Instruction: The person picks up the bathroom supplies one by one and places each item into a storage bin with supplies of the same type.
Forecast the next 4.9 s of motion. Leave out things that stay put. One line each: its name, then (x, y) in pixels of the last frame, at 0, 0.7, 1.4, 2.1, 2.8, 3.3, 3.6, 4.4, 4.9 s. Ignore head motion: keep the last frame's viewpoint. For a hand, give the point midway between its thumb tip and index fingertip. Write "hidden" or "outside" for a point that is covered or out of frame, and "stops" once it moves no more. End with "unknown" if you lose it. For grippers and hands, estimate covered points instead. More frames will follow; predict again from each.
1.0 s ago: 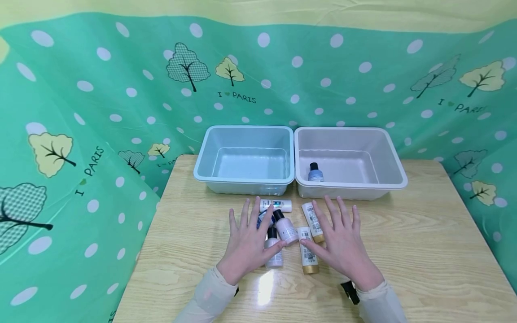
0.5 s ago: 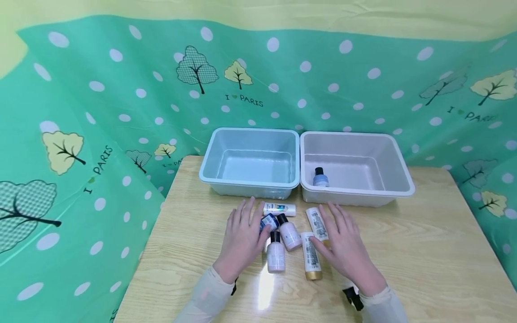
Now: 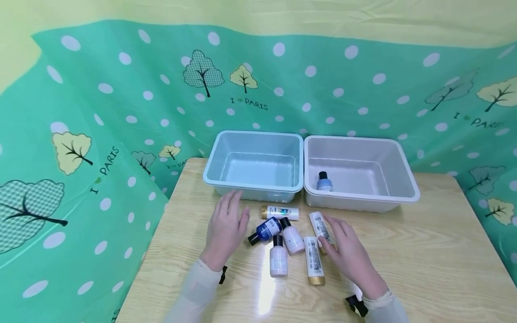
white tube with gold cap: (320, 230) (320, 230) (321, 231) (319, 231) (318, 232) (314, 226) (311, 217) (290, 156) (264, 144)
left hand: (240, 201) (205, 177) stops
right hand: (321, 227) (325, 231) (323, 236) (324, 238) (326, 235) (325, 231) (324, 222) (301, 157) (272, 141)

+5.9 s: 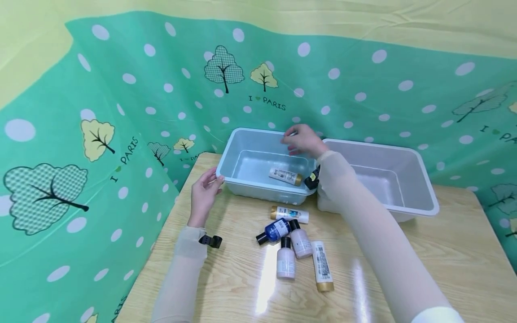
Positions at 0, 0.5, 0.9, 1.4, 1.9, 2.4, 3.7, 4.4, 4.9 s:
white tube with gold cap: (322, 266) (322, 266) (322, 266) (322, 266) (322, 266) (321, 265) (323, 258) (329, 217) (310, 169)
right hand: (281, 139) (296, 145) (321, 190) (331, 239) (323, 255) (318, 254) (322, 248) (327, 205) (307, 158)

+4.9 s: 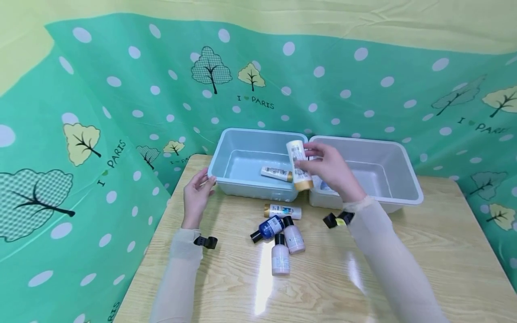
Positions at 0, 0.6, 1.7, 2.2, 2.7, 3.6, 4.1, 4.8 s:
white tube with gold cap: (300, 165) (274, 145) (255, 169) stops
right hand: (296, 155) (271, 138) (274, 143) (299, 184) (304, 213) (292, 213) stops

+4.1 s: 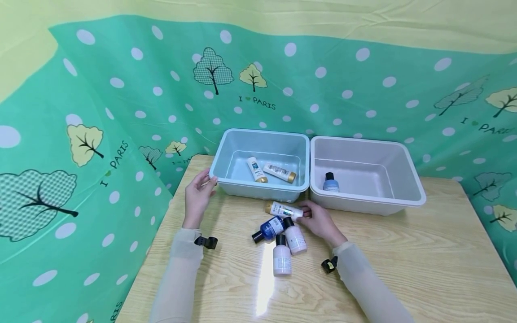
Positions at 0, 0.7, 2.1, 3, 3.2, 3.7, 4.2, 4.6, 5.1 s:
white tube with gold cap and blue label: (285, 211) (287, 212) (307, 217) (302, 209) (298, 200) (283, 159) (268, 137) (268, 147) (266, 173)
right hand: (295, 213) (298, 214) (321, 219) (321, 211) (317, 200) (300, 156) (279, 131) (274, 140) (274, 135)

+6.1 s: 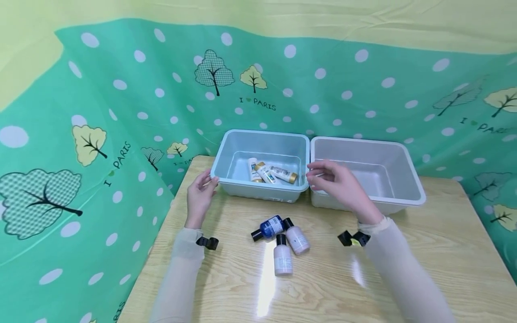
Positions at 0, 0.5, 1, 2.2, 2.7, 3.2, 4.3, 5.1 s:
dark blue bottle with black cap: (269, 228) (269, 228) (269, 228) (269, 228) (271, 228) (271, 227) (270, 228) (292, 209)
left hand: (210, 173) (209, 182) (230, 203) (262, 217) (266, 221) (268, 225) (266, 224) (286, 202)
right hand: (306, 173) (319, 203) (328, 217) (426, 196) (423, 192) stops

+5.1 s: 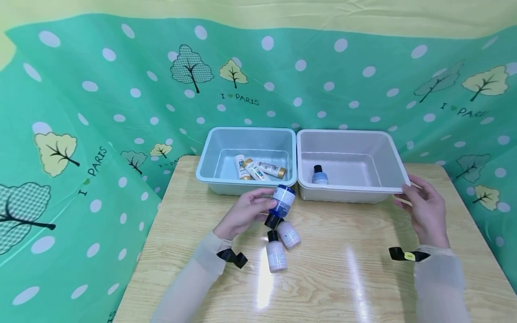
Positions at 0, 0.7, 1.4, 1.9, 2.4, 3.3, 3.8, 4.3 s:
dark blue bottle with black cap: (279, 205) (314, 150) (345, 143) (342, 157) (352, 173) stops
left hand: (273, 199) (311, 143) (345, 136) (339, 146) (340, 144) (272, 228) (265, 246) (270, 249)

